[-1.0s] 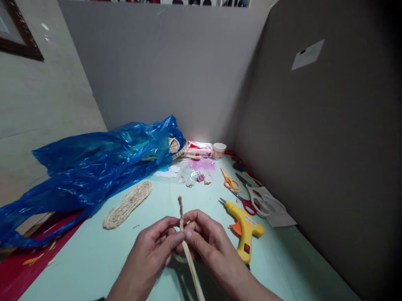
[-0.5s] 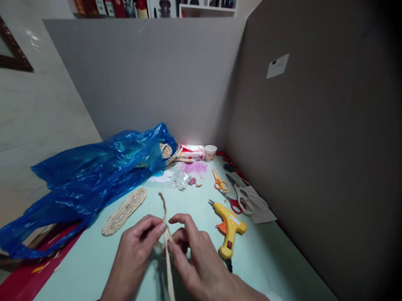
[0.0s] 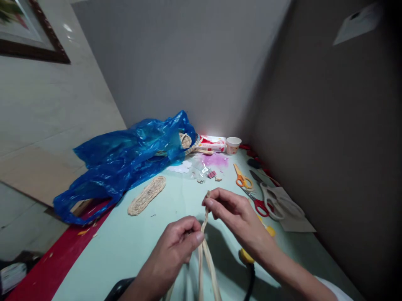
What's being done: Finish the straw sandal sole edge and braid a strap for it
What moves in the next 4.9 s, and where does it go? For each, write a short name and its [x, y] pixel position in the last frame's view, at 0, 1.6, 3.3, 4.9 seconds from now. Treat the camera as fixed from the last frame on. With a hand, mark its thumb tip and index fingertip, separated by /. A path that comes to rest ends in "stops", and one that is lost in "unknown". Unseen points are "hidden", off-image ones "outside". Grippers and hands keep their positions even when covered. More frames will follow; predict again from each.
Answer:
braided straw strap: [203, 232] [185, 201] [180, 198] hidden
left hand: [205, 232]/[196, 245] [185, 200]/[184, 214] [182, 194]/[184, 202] unknown
right hand: [205, 199]/[208, 208] [228, 147]/[228, 146] [230, 137]/[230, 139] [205, 205]/[202, 202]

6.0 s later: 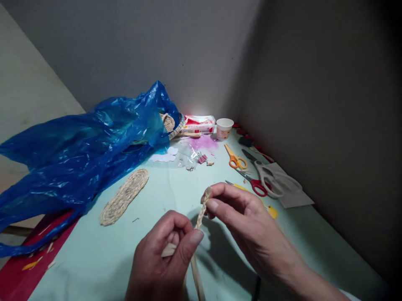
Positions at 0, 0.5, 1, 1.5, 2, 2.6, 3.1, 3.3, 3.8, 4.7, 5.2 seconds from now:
braided straw strap: [198, 226] [186, 221] [185, 222] [187, 224] [188, 221] [188, 221] [189, 224] [190, 225] [189, 226] [194, 224] [189, 220]
left hand: [199, 225]/[188, 247] [188, 220]/[186, 230] [192, 225]/[187, 225] [192, 224]/[187, 231] unknown
right hand: [205, 199]/[205, 205] [200, 203]/[196, 209] [194, 216]/[193, 222] [191, 216]/[194, 214] [190, 218]/[199, 208] [192, 225]/[198, 212] [191, 223]/[192, 225] [192, 224]/[193, 228] [192, 225]/[195, 234] [210, 188]/[214, 197] [210, 191]/[207, 191]

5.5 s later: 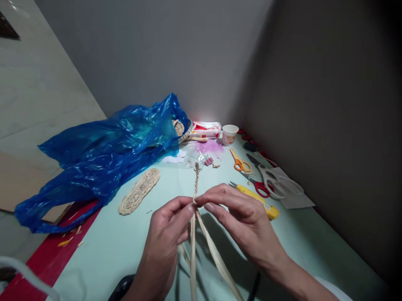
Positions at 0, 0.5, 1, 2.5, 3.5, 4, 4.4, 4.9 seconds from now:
braided straw strap: [195, 203] [195, 207] [196, 206] [143, 204] [176, 221] [172, 222] [193, 229] [188, 227]
left hand: [200, 202]/[199, 207] [201, 203]/[200, 209] [202, 207]/[202, 205] [147, 206]/[147, 206] [177, 213]/[175, 224] [175, 210]/[172, 219] [195, 228]/[195, 234] [189, 224]/[184, 214]
right hand: [207, 203]/[197, 203] [200, 214]/[197, 214] [202, 209]/[201, 198] [225, 128]/[228, 125] [184, 232]/[186, 244] [176, 265]/[170, 258] [197, 193]/[199, 209] [195, 201]/[196, 207]

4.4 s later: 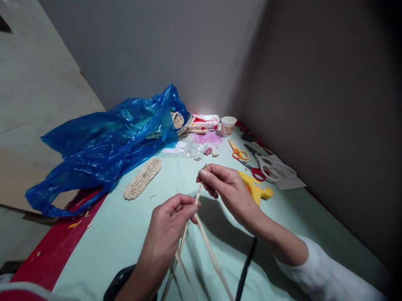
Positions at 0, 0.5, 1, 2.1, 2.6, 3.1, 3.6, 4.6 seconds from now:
braided straw strap: [196, 203] [191, 202] [187, 201] [193, 189] [195, 190] [181, 200] [176, 201] [172, 203]
left hand: [198, 202]/[197, 209] [193, 199]/[187, 192] [184, 199]/[182, 200] [187, 208]/[197, 202] [191, 200]/[195, 203] [182, 188]/[181, 200] [177, 186]/[173, 199] [174, 188]/[171, 200]
right hand: [199, 171]/[201, 186] [198, 179]/[198, 186] [188, 206]/[191, 211] [193, 182]/[196, 192] [193, 184]/[198, 194] [181, 203]/[185, 208] [178, 212]/[188, 214] [182, 243]/[179, 248]

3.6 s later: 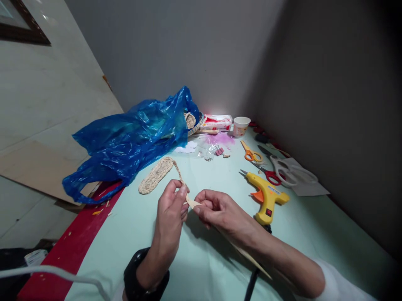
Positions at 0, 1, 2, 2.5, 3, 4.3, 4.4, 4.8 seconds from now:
braided straw strap: [187, 198] [184, 200] [208, 204] [197, 201] [197, 199] [205, 190] [207, 189] [207, 193]
left hand: [188, 184]/[184, 196] [186, 186]/[182, 197] [210, 202]/[213, 209] [199, 197]/[196, 190] [197, 197]/[193, 196] [201, 208]/[208, 199] [202, 209]/[210, 199] [198, 198]/[201, 204]
right hand: [189, 208]/[198, 211] [193, 238]/[189, 242] [212, 178]/[211, 191] [193, 203]/[201, 203] [198, 199]/[202, 206] [209, 184]/[211, 193] [208, 183]/[211, 191] [208, 189]/[211, 196]

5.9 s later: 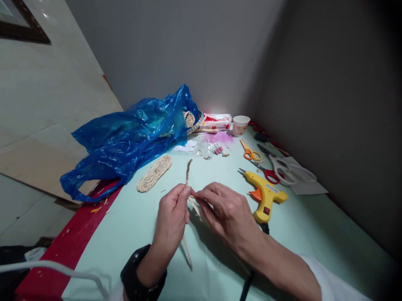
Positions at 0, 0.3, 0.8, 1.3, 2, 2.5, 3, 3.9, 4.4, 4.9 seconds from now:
braided straw strap: [188, 193] [187, 195] [189, 198] [212, 212] [191, 198] [196, 194] [202, 193] [182, 168] [185, 158] [206, 175]
left hand: [191, 186]/[193, 200] [192, 187]/[193, 200] [195, 189]/[196, 206] [216, 213]/[215, 226] [193, 197]/[190, 187] [187, 198]/[193, 203] [196, 209]/[200, 215] [187, 161]/[188, 162] [185, 148]/[188, 150] [212, 173]/[208, 182]
right hand: [200, 200]/[195, 202] [199, 215]/[193, 220] [198, 196]/[195, 189] [220, 167]/[215, 182] [191, 202]/[194, 210] [197, 190]/[196, 201] [198, 192]/[199, 202] [218, 161]/[211, 159] [215, 148]/[216, 145] [226, 137]/[221, 133]

